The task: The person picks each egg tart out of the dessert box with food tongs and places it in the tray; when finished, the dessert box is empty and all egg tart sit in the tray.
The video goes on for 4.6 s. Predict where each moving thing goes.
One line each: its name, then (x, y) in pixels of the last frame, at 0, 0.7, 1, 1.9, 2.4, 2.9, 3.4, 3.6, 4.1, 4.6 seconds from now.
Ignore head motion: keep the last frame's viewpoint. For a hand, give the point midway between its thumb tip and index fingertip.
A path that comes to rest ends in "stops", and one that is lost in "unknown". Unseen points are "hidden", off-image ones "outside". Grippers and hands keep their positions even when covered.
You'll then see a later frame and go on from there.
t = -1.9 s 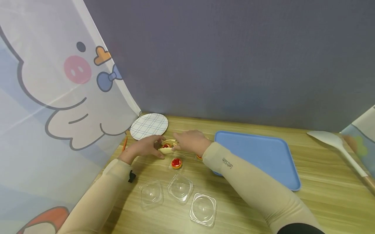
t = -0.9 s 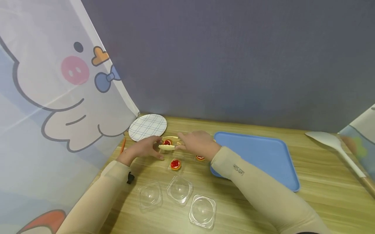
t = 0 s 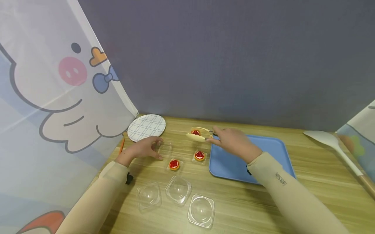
cream food tongs: (202, 135) (220, 133) (227, 135) (232, 140) (232, 140) (231, 138) (226, 139) (223, 140) (214, 142) (205, 147)
egg tart with red topping: (196, 133) (213, 132) (220, 134) (225, 138) stops
left hand: (160, 152) (160, 152) (160, 153) (161, 153) (160, 153) (160, 153) (160, 148) (159, 147) (163, 157) (167, 164)
right hand: (211, 141) (230, 141) (236, 143) (243, 149) (244, 150) (243, 148) (240, 150) (237, 150) (230, 154) (220, 157)

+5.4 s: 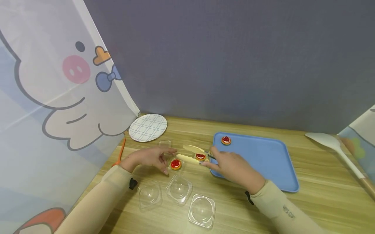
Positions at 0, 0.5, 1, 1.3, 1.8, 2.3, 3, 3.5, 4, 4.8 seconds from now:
cream food tongs: (195, 155) (189, 158) (186, 162) (185, 162) (185, 162) (183, 162) (182, 162) (182, 162) (182, 162) (186, 156)
egg tart with red topping: (176, 164) (176, 164) (176, 164) (176, 164) (176, 164) (176, 164) (176, 164) (176, 164) (176, 162) (179, 156)
right hand: (207, 163) (202, 166) (197, 169) (195, 168) (195, 167) (192, 165) (190, 166) (190, 166) (190, 166) (200, 164)

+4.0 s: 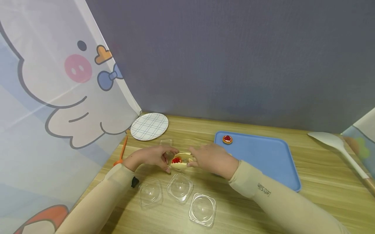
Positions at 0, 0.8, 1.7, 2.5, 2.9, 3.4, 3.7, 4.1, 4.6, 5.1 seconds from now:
cream food tongs: (183, 161) (187, 155) (214, 145) (245, 140) (250, 142) (250, 142) (249, 142) (249, 142) (251, 145) (251, 141)
egg tart with red topping: (177, 161) (180, 155) (206, 143) (236, 137) (242, 140) stops
left hand: (173, 165) (172, 164) (173, 166) (173, 166) (173, 166) (173, 166) (173, 166) (173, 166) (171, 165) (163, 162)
right hand: (191, 165) (200, 162) (226, 153) (258, 149) (264, 151) (263, 151) (262, 152) (263, 152) (265, 153) (266, 151)

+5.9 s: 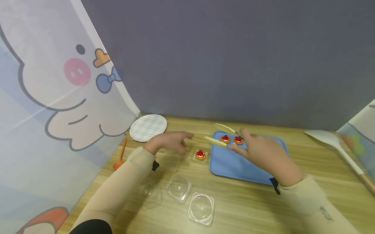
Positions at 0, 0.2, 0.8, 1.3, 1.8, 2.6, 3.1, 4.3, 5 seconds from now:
cream food tongs: (224, 136) (215, 140) (209, 152) (207, 153) (207, 154) (205, 155) (205, 154) (233, 136) (245, 141)
egg tart with red topping: (200, 155) (200, 155) (200, 155) (200, 155) (200, 155) (200, 155) (200, 154) (225, 134) (237, 139)
left hand: (190, 148) (193, 150) (196, 157) stops
right hand: (239, 148) (232, 151) (219, 157) (218, 160) (216, 159) (212, 158) (213, 158) (246, 145) (259, 150)

